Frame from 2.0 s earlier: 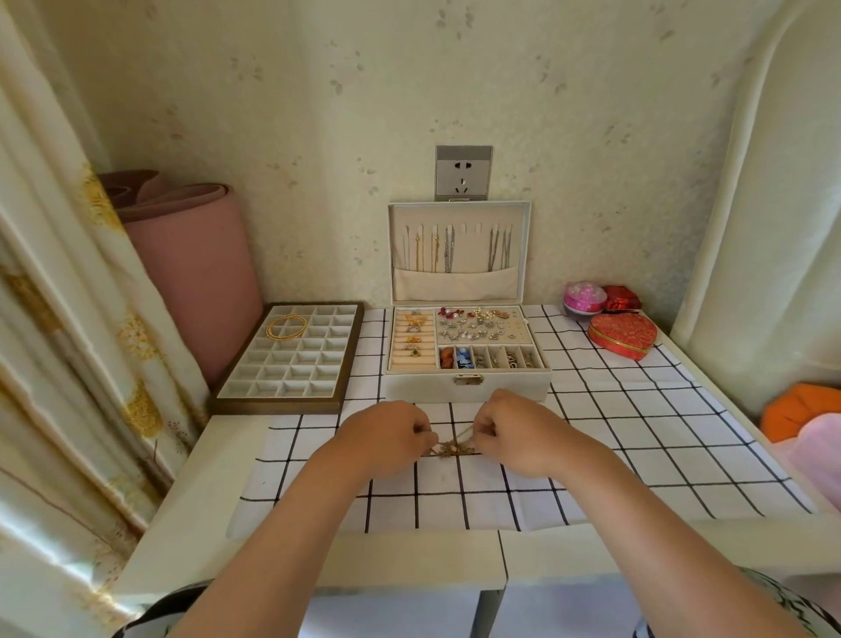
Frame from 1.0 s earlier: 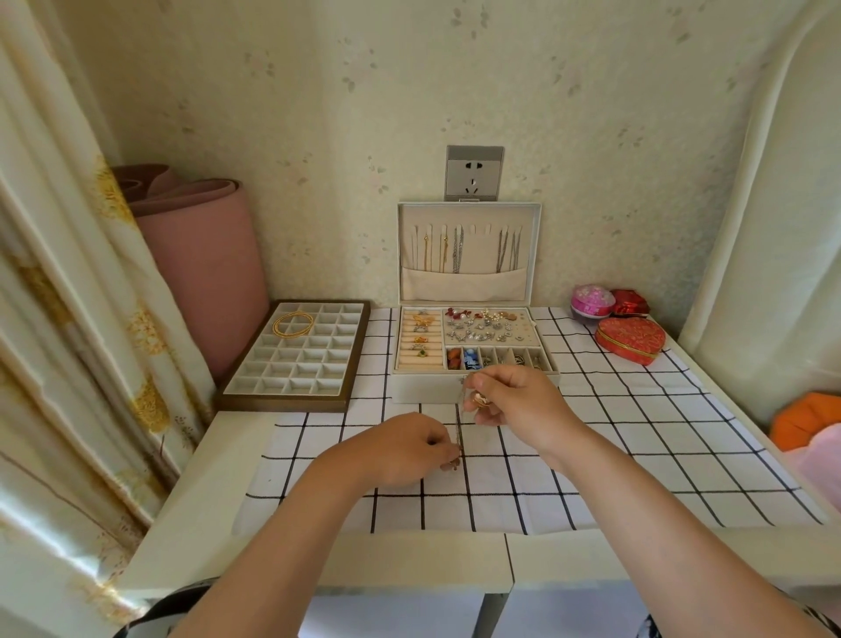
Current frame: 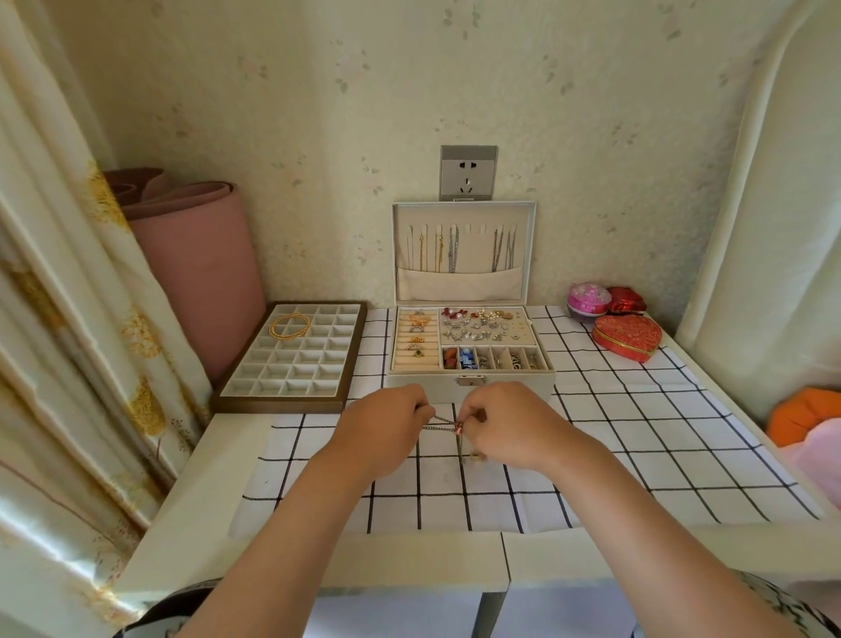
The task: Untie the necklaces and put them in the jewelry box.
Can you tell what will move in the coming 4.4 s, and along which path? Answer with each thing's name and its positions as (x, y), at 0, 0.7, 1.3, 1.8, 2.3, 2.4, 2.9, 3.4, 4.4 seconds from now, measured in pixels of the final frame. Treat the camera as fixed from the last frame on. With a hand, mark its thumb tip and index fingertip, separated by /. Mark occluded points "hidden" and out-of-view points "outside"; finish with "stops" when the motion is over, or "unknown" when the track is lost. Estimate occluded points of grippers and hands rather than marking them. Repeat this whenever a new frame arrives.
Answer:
gold necklace with pink charms: (464, 438) (477, 433) (480, 423) (454, 392) (493, 426) (493, 422) (497, 416) (474, 397) (458, 412)
dark silver chain necklace: (438, 425) (438, 433) (423, 417) (420, 437) (432, 434) (447, 408) (441, 410) (414, 399) (396, 438)
left hand: (431, 398)/(423, 410) (458, 420)/(460, 404) (414, 380)/(431, 397) (406, 385)/(425, 388) (451, 400)/(441, 393) (457, 424)/(452, 404) (438, 402)/(444, 426) (411, 381)/(414, 411) (434, 384)/(438, 409)
right hand: (470, 417)/(454, 427) (459, 403)/(460, 427) (468, 382)/(459, 397) (466, 381)/(462, 393) (483, 369)/(473, 380) (483, 366)/(474, 379) (481, 361)/(477, 373) (485, 382)/(486, 390) (448, 398)/(437, 403)

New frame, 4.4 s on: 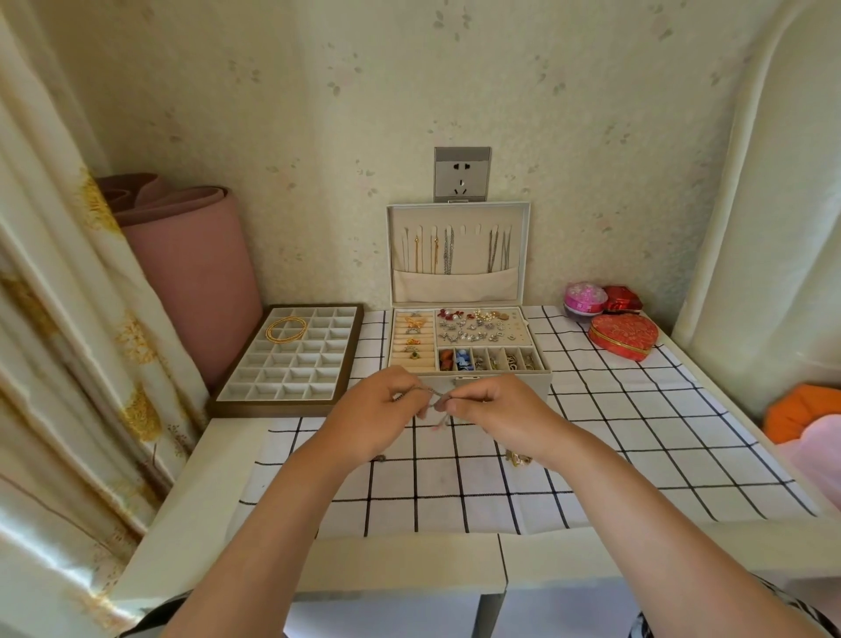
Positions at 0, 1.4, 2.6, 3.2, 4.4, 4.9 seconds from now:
gold necklace with pink charms: (453, 414) (456, 417) (462, 448) (488, 443) (456, 419) (456, 423)
dark silver chain necklace: (392, 441) (384, 453) (409, 434) hidden (412, 449) (430, 401)
left hand: (429, 386)/(433, 411) (418, 389)/(415, 386) (392, 422)/(401, 432) (449, 424)/(469, 423) (445, 400)/(463, 391) (419, 387)/(435, 392)
right hand: (444, 400)/(432, 405) (445, 418)/(437, 403) (452, 421)/(452, 428) (455, 407)/(454, 418) (447, 400)/(442, 403) (453, 400)/(450, 409)

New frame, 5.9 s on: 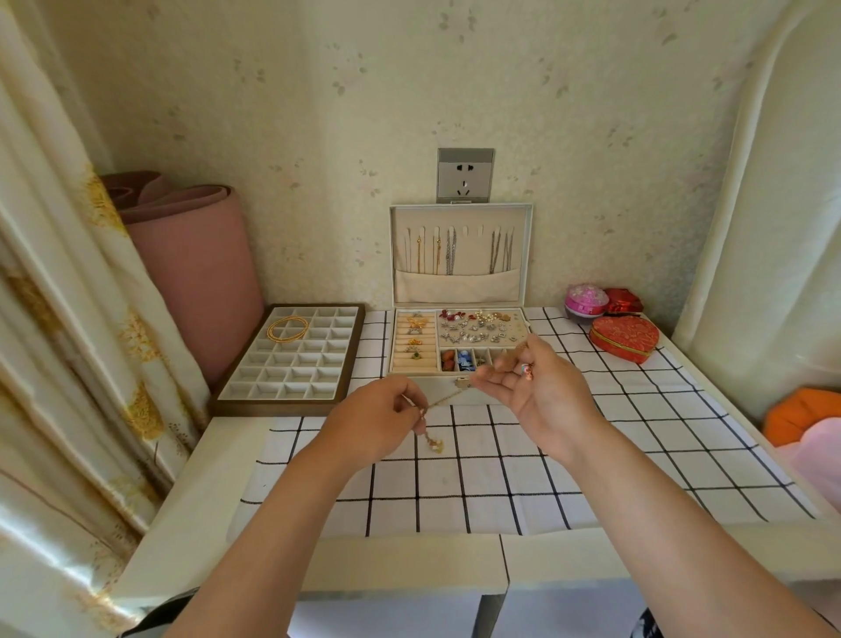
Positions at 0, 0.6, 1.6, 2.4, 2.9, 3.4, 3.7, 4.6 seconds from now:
gold necklace with pink charms: (453, 397) (443, 422) (446, 405) (477, 441) (469, 430) (478, 437) (486, 442) (493, 429)
dark silver chain necklace: (410, 404) (418, 415) (382, 456) (398, 430) (415, 406) (392, 438) (377, 459) (428, 453)
left hand: (413, 405)/(429, 404) (417, 409)/(424, 406) (435, 403)/(450, 393) (438, 406)/(441, 393) (441, 414)/(443, 405) (445, 384)/(450, 421) (432, 401)/(409, 434) (456, 399)/(467, 384)
right hand: (522, 334)/(501, 352) (443, 426)/(447, 391) (456, 388)/(452, 393) (441, 401)/(436, 400) (453, 394)/(447, 380) (458, 383)/(450, 397) (452, 407)/(449, 412) (461, 382)/(450, 395)

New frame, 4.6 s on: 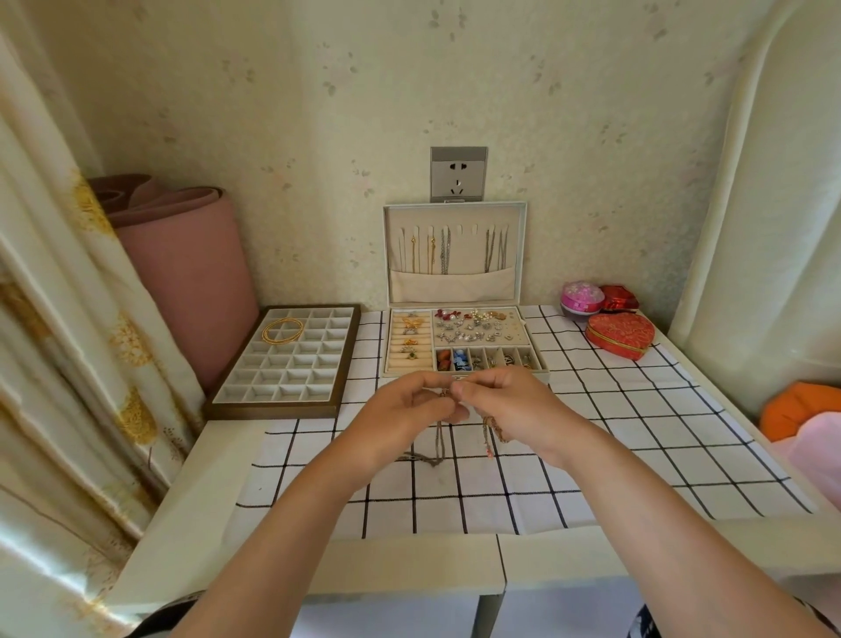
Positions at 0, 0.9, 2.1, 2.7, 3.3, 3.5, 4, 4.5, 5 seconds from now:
gold necklace with pink charms: (489, 429) (460, 422) (458, 430) (460, 435) (457, 431) (459, 428) (467, 384) (453, 394) (455, 421)
dark silver chain necklace: (423, 454) (416, 459) (415, 468) (413, 467) (408, 468) (395, 461) (364, 444) (413, 404) (394, 422)
left hand: (450, 399)/(462, 384) (455, 408)/(457, 412) (438, 404)/(446, 413) (437, 410)/(444, 419) (430, 400)/(440, 414) (433, 399)/(439, 416) (363, 380)/(368, 397) (409, 397)/(419, 414) (373, 401)/(375, 407)
right hand: (456, 382)/(446, 395) (445, 393)/(445, 391) (457, 400)/(455, 406) (446, 404)/(445, 411) (456, 407)/(450, 422) (458, 421)/(459, 427) (482, 373)/(461, 373) (510, 362)/(492, 354) (523, 364)/(495, 353)

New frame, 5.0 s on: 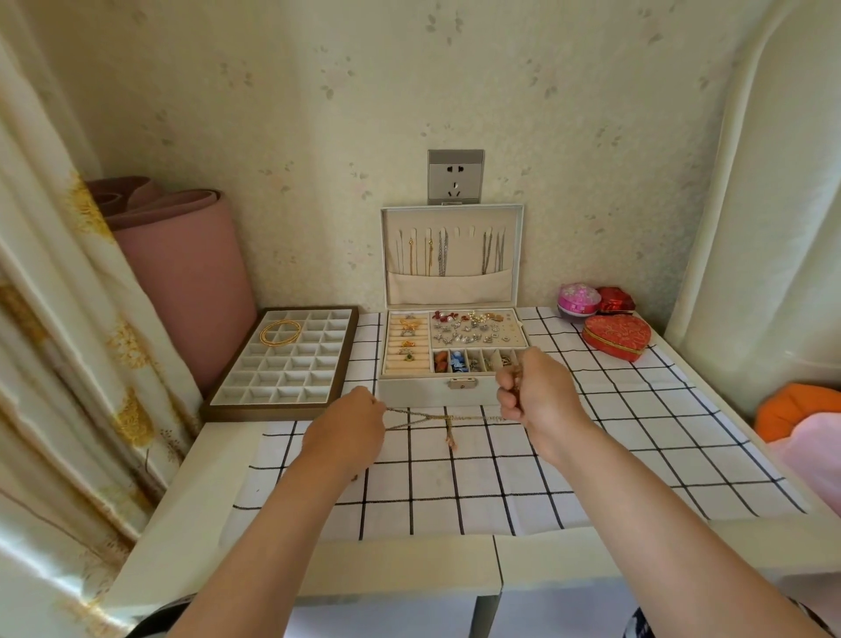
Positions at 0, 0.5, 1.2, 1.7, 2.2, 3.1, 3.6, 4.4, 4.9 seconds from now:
gold necklace with pink charms: (452, 422) (465, 449) (476, 429) (472, 429) (450, 443) (449, 427) (479, 452) (477, 456) (470, 460)
dark silver chain necklace: (392, 424) (422, 426) (414, 422) (409, 449) (380, 473) (384, 483) (366, 481) (362, 487) (362, 487)
left hand: (371, 403)/(373, 409) (400, 389)/(394, 400) (399, 410)/(392, 421) (410, 470)/(419, 453) (431, 453)/(407, 422) (415, 419)/(399, 415) (381, 405)/(375, 402) (448, 424)/(456, 409) (449, 403)/(463, 402)
right hand: (520, 365)/(492, 355) (458, 434)/(458, 445) (479, 381)/(468, 391) (491, 371)/(482, 389) (466, 450)/(468, 437) (440, 417)/(418, 407) (446, 416)/(443, 440) (455, 408)/(445, 407) (452, 389)/(444, 385)

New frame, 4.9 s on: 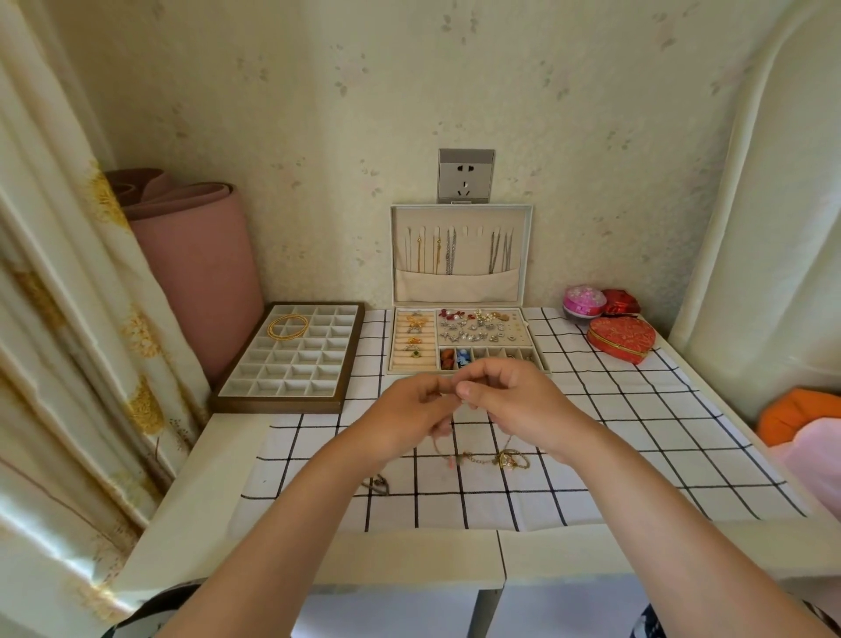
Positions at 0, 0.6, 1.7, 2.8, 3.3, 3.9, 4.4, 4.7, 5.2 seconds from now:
gold necklace with pink charms: (476, 455) (490, 432) (486, 442) (463, 438) (448, 462) (453, 440) (487, 366) (479, 287) (469, 237)
left hand: (456, 399)/(470, 398) (400, 332)/(394, 357) (401, 313)/(405, 334) (406, 307)/(409, 335) (436, 336)/(423, 373) (374, 298)/(385, 315) (474, 310)/(482, 272) (487, 233)/(497, 223) (461, 194)/(464, 183)
right hand: (459, 385)/(452, 381) (509, 368)/(510, 388) (493, 358)/(485, 372) (469, 359)/(449, 381) (453, 350)/(436, 377) (493, 354)/(468, 371) (480, 300)/(469, 285) (476, 228)/(479, 199) (487, 188)/(480, 193)

